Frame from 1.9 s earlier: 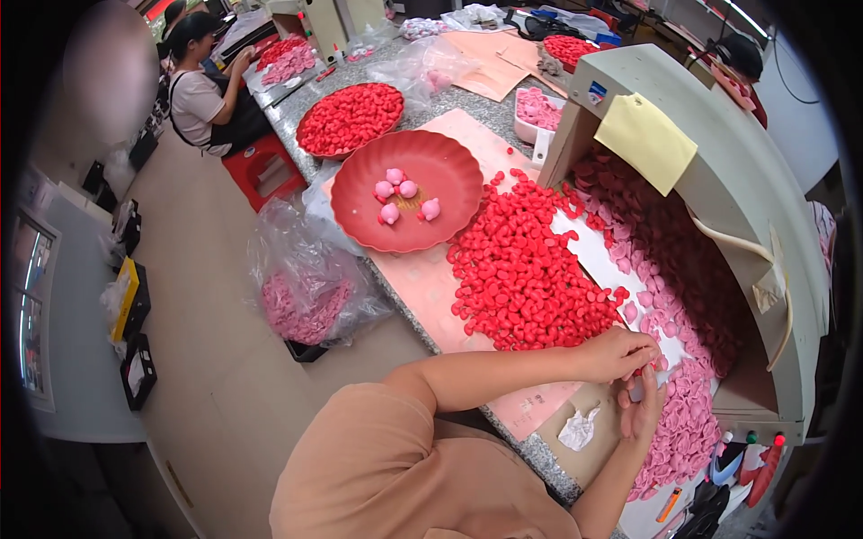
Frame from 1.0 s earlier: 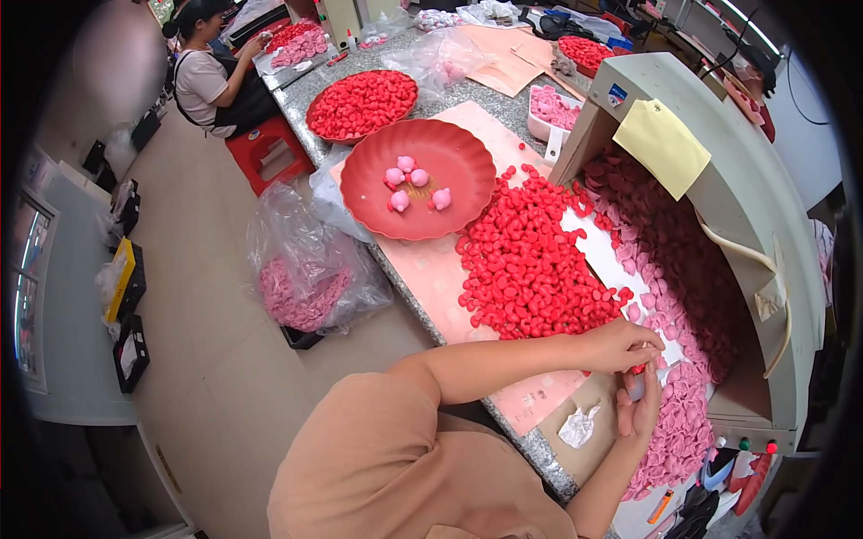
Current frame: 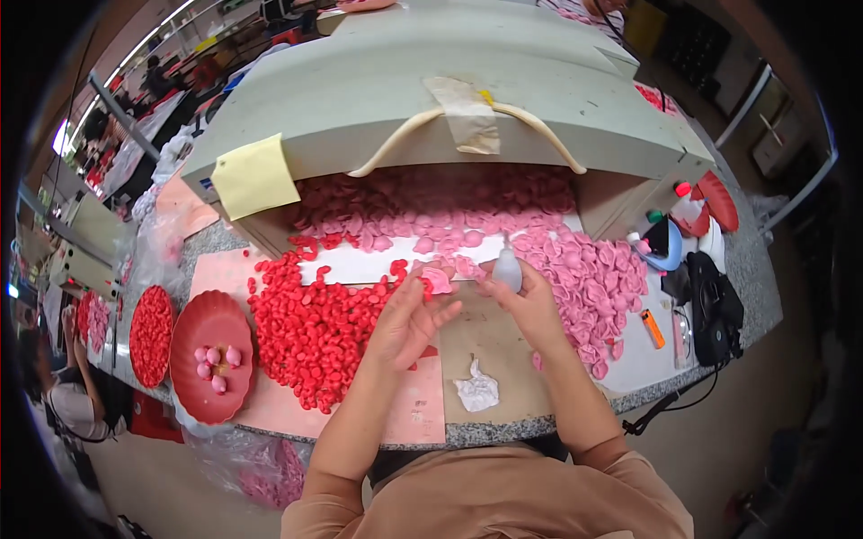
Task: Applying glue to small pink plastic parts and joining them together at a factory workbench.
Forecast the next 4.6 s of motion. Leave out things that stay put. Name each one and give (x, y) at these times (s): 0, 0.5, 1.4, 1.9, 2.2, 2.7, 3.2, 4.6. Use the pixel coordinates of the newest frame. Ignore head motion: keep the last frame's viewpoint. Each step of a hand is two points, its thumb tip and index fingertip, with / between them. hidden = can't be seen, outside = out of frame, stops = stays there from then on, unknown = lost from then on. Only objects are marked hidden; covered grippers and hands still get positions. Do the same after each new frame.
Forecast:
small translucent glue bottle: (507, 271) (520, 268) (506, 283) (504, 284) (502, 286) (503, 285) hidden (505, 290)
pink plastic shell with red feet: (433, 282) (440, 289) (449, 294) (449, 295) (449, 295) (448, 293) (447, 293) (447, 280)
left hand: (408, 278)/(431, 264) (419, 279)/(444, 272) (431, 282)/(454, 279) (432, 282)/(455, 278) (432, 283)/(455, 281) (429, 281)/(455, 282) (428, 281)/(452, 281) (435, 286)/(441, 262)
right hand: (487, 282)/(490, 265) (516, 264)/(519, 265) (494, 283)/(506, 283) (491, 285)/(504, 284) stops

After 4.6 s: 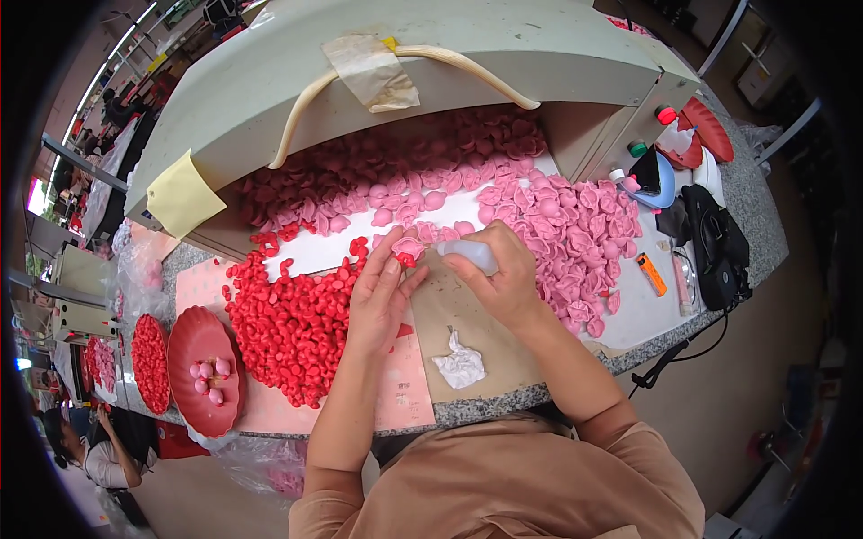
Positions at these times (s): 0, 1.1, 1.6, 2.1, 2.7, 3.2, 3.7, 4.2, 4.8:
small translucent glue bottle: (468, 255) (470, 252) (469, 251) (467, 254) (465, 257) (466, 256) (467, 254) (467, 252) (486, 234)
pink plastic shell with red feet: (407, 252) (405, 249) (407, 250) (406, 250) (405, 249) (403, 248) (407, 253) (407, 254) (335, 241)
left hand: (394, 261)/(399, 232) (396, 260)/(395, 231) (397, 263)/(396, 232) (398, 263)/(397, 231) (399, 263)/(395, 230) (393, 259)/(391, 229) (390, 259)/(400, 233) (390, 259)/(400, 233) (313, 254)/(331, 238)

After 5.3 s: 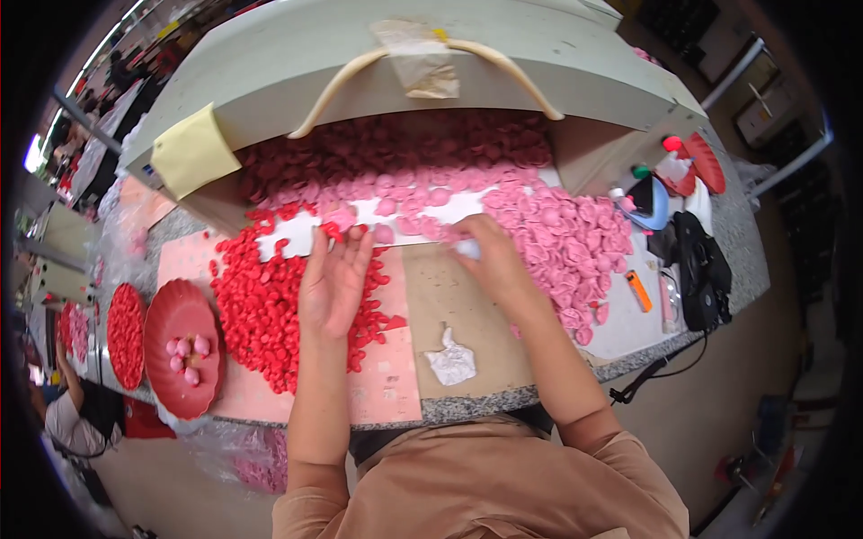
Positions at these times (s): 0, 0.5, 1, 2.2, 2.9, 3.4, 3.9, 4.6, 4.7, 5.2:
small translucent glue bottle: (467, 249) (525, 215) (435, 289) (455, 291) (443, 294) (447, 286) (473, 262) (459, 275) (460, 276) (471, 268)
pink plastic shell with red feet: (337, 222) (339, 225) (337, 220) (336, 223) (332, 221) (335, 219) (373, 238) (416, 261) (417, 261) (425, 267)
pink plastic half shell: hidden hidden hidden hidden hidden (427, 287) (432, 259) (425, 259) (426, 259) (435, 264)
left hand: (308, 235)/(331, 220) (313, 235)/(336, 223) (313, 229)/(330, 225) (314, 229)/(330, 225) (312, 229)/(327, 226) (314, 226)/(329, 226) (353, 237)/(367, 236) (402, 254)/(420, 239) (404, 257)/(419, 239) (417, 281)/(422, 252)
right hand: (450, 254)/(455, 231) (519, 215)/(525, 204) (425, 303)/(415, 286) (444, 310)/(437, 294) (437, 306)/(431, 289) (436, 302)/(429, 279) (440, 281)/(432, 254) (432, 275)/(424, 247) (432, 275)/(425, 249) (435, 284)/(430, 248)

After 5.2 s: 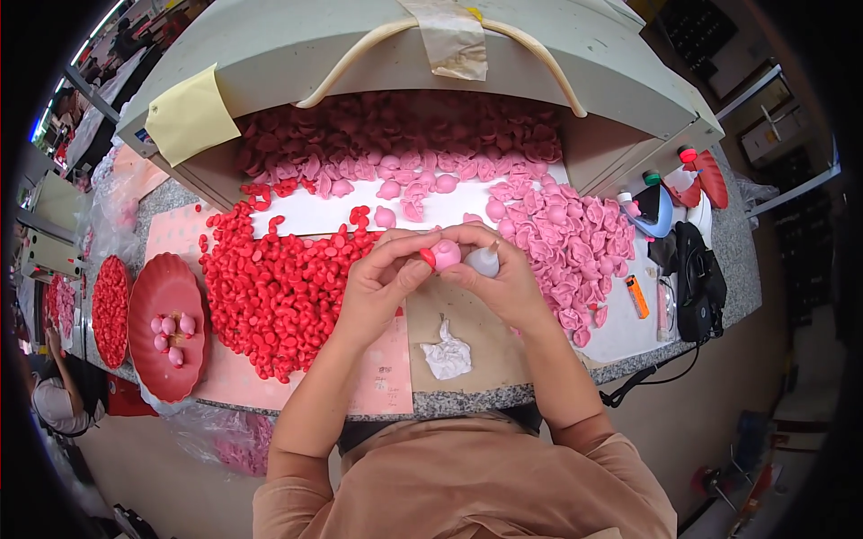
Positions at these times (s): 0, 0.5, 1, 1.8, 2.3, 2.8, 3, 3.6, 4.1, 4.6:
small translucent glue bottle: (483, 261) (479, 278) (480, 276) (473, 271) (473, 273) (473, 278) (472, 278) (473, 280) (481, 266) (480, 261)
pink plastic shell with red feet: (436, 256) (428, 270) (426, 277) (437, 259) (433, 258) (434, 260) (433, 261) (433, 263) (435, 259) (431, 253)
pink plastic half shell: (446, 253) (435, 268) (431, 275) (427, 257) (424, 257) (426, 260) (425, 260) (426, 263) (427, 257) (435, 258)
left hand: (426, 270)/(434, 240) (418, 283)/(416, 260) (430, 298)/(417, 258) (417, 269)/(414, 240) (412, 271)/(411, 233) (406, 273)/(411, 244) (407, 274)/(411, 246) (410, 279)/(410, 244) (418, 272)/(417, 236) (417, 268)/(417, 237)
right hand: (444, 274)/(442, 236) (431, 292)/(436, 253) (444, 286)/(431, 266) (428, 276)/(429, 244) (429, 284)/(433, 242) (428, 282)/(432, 246) (428, 282)/(433, 245) (427, 286)/(431, 249) (435, 281)/(441, 242) (436, 278)/(438, 242)

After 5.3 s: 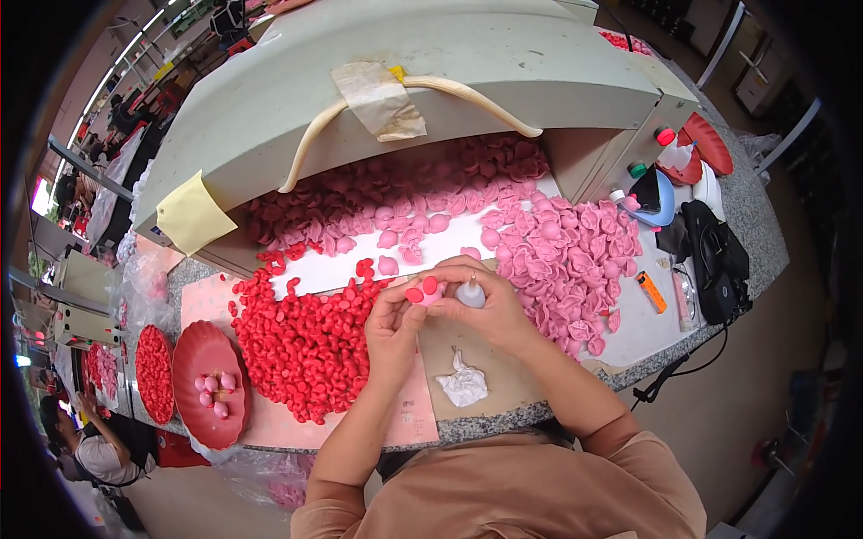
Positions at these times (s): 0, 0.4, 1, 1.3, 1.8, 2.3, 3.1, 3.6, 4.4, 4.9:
right hand: (433, 312)/(428, 281) (445, 291)/(431, 272) (441, 301)/(428, 281) (439, 304)/(427, 283) (440, 305)/(429, 283) (437, 303)/(433, 286) stops

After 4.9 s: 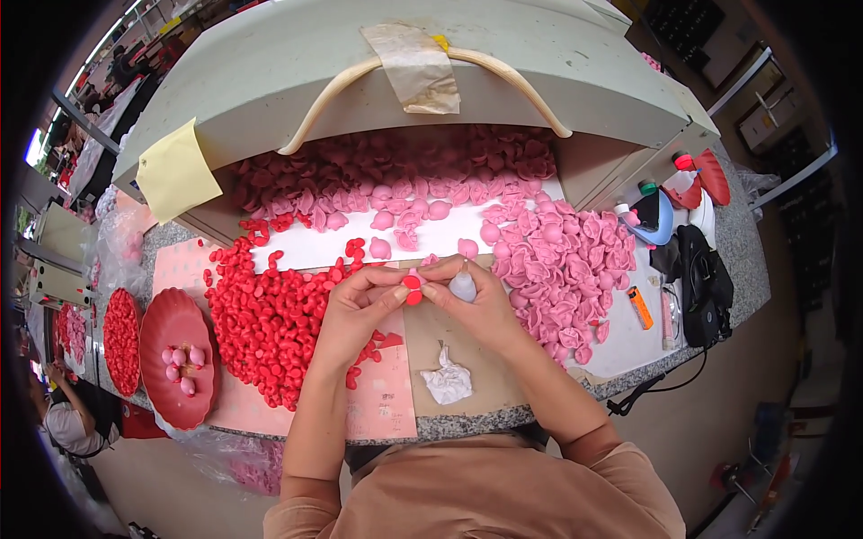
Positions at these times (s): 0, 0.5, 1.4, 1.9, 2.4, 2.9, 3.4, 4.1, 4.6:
small translucent glue bottle: (462, 284) (462, 286) (482, 276) stops
pink plastic shell with red feet: (411, 286) (412, 287) (430, 278) stops
pink plastic half shell: (415, 276) (416, 279) (431, 269) stops
right hand: (426, 292)/(425, 278) (427, 292)/(425, 279) (444, 279)/(444, 268) stops

